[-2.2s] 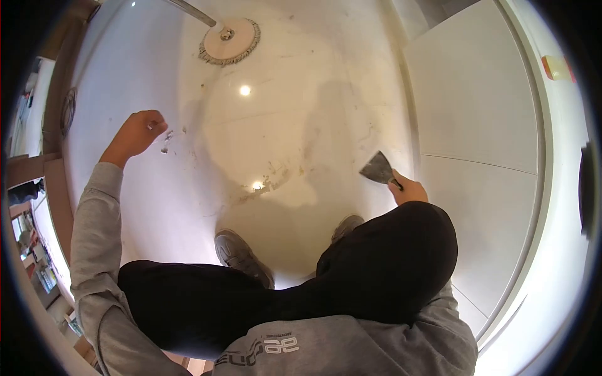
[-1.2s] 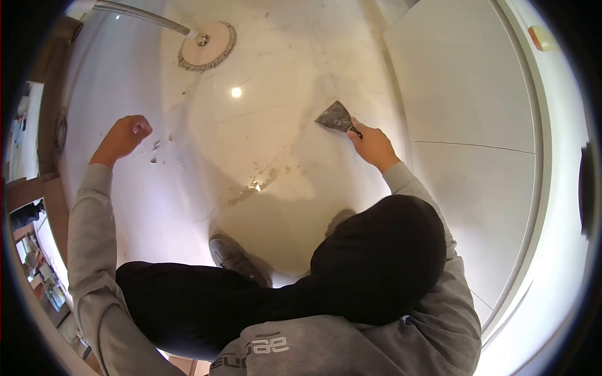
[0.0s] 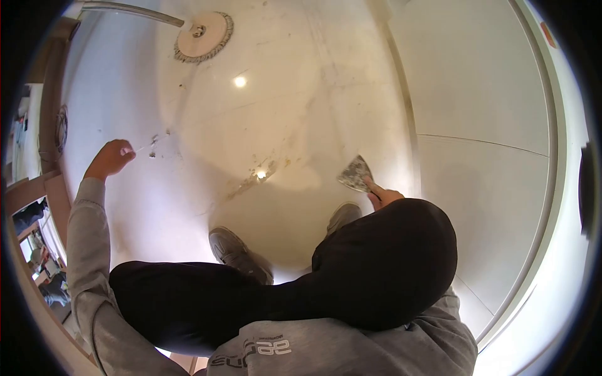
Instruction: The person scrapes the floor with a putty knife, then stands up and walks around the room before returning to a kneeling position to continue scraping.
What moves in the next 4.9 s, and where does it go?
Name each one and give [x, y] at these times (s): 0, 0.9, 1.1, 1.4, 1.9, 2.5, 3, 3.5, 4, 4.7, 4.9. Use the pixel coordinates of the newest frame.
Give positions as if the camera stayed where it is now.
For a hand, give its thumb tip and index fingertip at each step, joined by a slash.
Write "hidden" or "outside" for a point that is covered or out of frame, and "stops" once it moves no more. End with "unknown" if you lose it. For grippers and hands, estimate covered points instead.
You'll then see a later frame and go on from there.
putty knife with black and yellow handle: [360, 179] [307, 170] [327, 180] [329, 137] [301, 124] [295, 117] [303, 91] [345, 94] [346, 87] [331, 94] [345, 105]
left hand: [131, 152]/[129, 152] [144, 126]/[142, 128] [132, 144]/[129, 144] [123, 129]/[123, 132] [107, 142]/[106, 147] [109, 140]/[108, 142] [118, 133]/[116, 134] [165, 118]/[163, 116] [336, 99]/[335, 108] [311, 70]/[307, 83] [325, 78]/[332, 90]
right hand: [368, 194]/[366, 177] [322, 183]/[314, 168] [340, 192]/[335, 177] [346, 151]/[339, 132] [323, 132]/[314, 114] [319, 124]/[314, 108] [323, 99]/[324, 83] [353, 105]/[357, 88] [345, 91]/[355, 99] [325, 90]/[337, 101] [325, 94]/[331, 98]

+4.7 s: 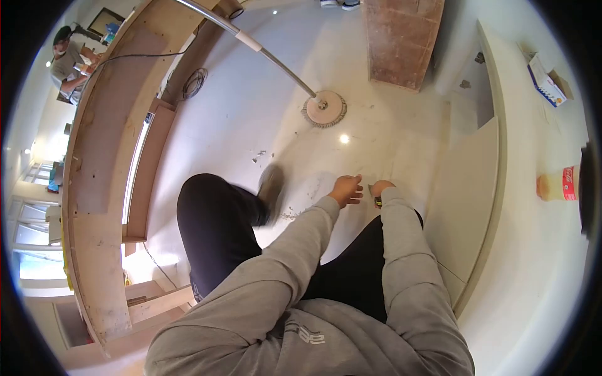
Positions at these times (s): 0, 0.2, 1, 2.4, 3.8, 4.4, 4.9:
putty knife with black and yellow handle: [374, 194] [379, 204] [377, 202] [383, 195] [385, 172] [364, 184] [363, 154]
left hand: [363, 175]/[360, 181] [373, 182]/[375, 191] [374, 188]/[372, 197] [383, 179]/[379, 188] [381, 161]/[379, 172] [363, 168]/[359, 178] [359, 143]/[357, 153]
right hand: [372, 189]/[376, 199] [372, 192]/[376, 196] [380, 192]/[378, 202] [387, 182]/[386, 191] [388, 162]/[381, 172] [367, 171]/[367, 183] [363, 144]/[363, 156]

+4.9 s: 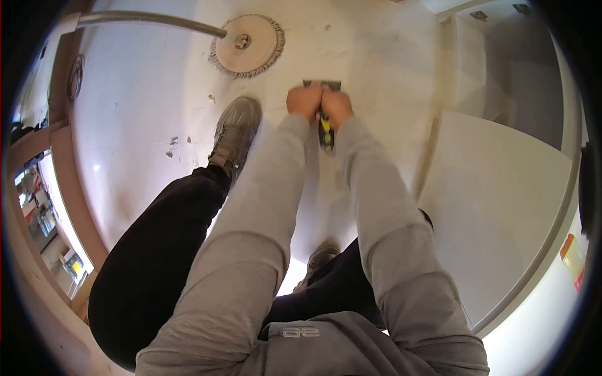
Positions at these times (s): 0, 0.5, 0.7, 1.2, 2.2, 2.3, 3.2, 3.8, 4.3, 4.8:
putty knife with black and yellow handle: [324, 105] [325, 114] [350, 156] [372, 140] [368, 132] [367, 138] [367, 142] [366, 132] [362, 132] [380, 141]
left hand: [316, 90]/[314, 103] [321, 94]/[321, 108] [344, 131]/[343, 143] [364, 120]/[365, 136] [359, 110]/[357, 126] [358, 107]/[356, 122] [356, 120]/[353, 127] [359, 102]/[357, 112] [361, 107]/[355, 114] [375, 124]/[380, 137]
right hand: [322, 92]/[323, 106] [323, 103]/[327, 108] [352, 138]/[347, 146] [371, 122]/[366, 138] [366, 114]/[358, 128] [368, 114]/[359, 127] [366, 122]/[360, 131] [362, 103]/[359, 114] [361, 107]/[355, 120] [382, 151]/[395, 132]

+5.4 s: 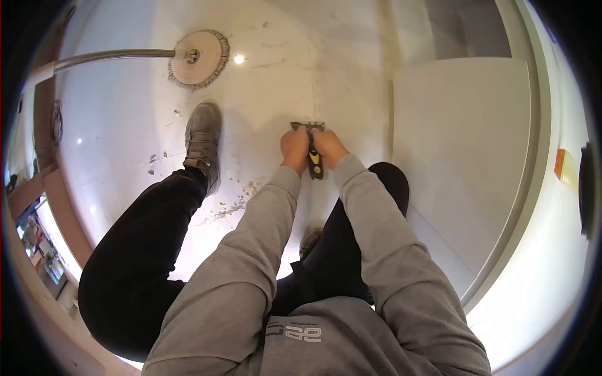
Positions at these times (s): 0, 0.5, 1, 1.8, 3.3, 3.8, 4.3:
putty knife with black and yellow handle: [311, 144] [313, 141] [309, 128] [334, 128] [334, 107] [333, 97] [335, 102]
left hand: [302, 129]/[303, 136] [305, 120]/[307, 129] [302, 108]/[302, 121] [325, 108]/[332, 119] [329, 88]/[333, 92] stops
right hand: [312, 129]/[312, 135] [314, 121]/[313, 132] [308, 111]/[303, 120] [333, 111]/[332, 129] [330, 87]/[328, 103] [330, 80]/[326, 97] [331, 83]/[327, 97]

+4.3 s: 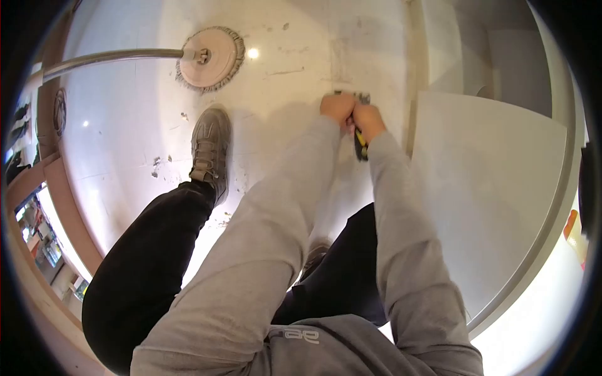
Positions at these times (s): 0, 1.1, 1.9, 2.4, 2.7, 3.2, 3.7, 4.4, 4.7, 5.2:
putty knife with black and yellow handle: [356, 120] [271, 161] [334, 167] [352, 220] [351, 181] [352, 198] [358, 196] [361, 187] [360, 182] [355, 165]
left hand: [353, 109]/[353, 113] [273, 163]/[288, 164] [314, 164]/[304, 158] [383, 250]/[377, 246] [395, 241]/[399, 239] [374, 233]/[377, 233] [350, 189]/[347, 196] [355, 170]/[355, 174] [354, 168]/[351, 173] [346, 156]/[346, 161]
right hand: [353, 99]/[347, 114] [280, 170]/[292, 164] [337, 183]/[341, 186] [351, 237]/[359, 241] [351, 194]/[363, 204] [353, 205]/[362, 187] [355, 198]/[367, 189] [360, 190]/[366, 188] [358, 187]/[367, 181] [353, 175]/[362, 164]

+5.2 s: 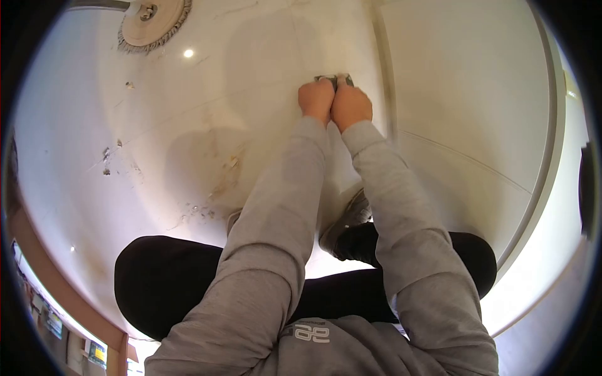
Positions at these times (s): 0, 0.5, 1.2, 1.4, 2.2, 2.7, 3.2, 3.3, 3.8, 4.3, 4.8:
putty knife with black and yellow handle: [335, 88] [335, 86] [324, 115] [326, 100] [341, 148] [334, 150] [338, 145] [338, 149] [360, 142] [365, 131] [363, 138]
left hand: [323, 82]/[323, 92] [325, 83]/[323, 89] [315, 108]/[312, 114] [319, 104]/[319, 110] [325, 144]/[333, 152] [321, 138]/[325, 149] [326, 136]/[331, 147] [330, 139]/[332, 149] [353, 136]/[357, 149] [355, 131]/[357, 144] [354, 126]/[358, 142]
right hand: [338, 95]/[344, 83] [338, 92]/[342, 89] [328, 116]/[332, 107] [331, 110]/[335, 107] [344, 161]/[341, 137] [335, 156]/[340, 136] [338, 156]/[344, 132] [338, 160]/[345, 136] [352, 140]/[369, 128] [353, 130]/[373, 121] [356, 130]/[371, 127]

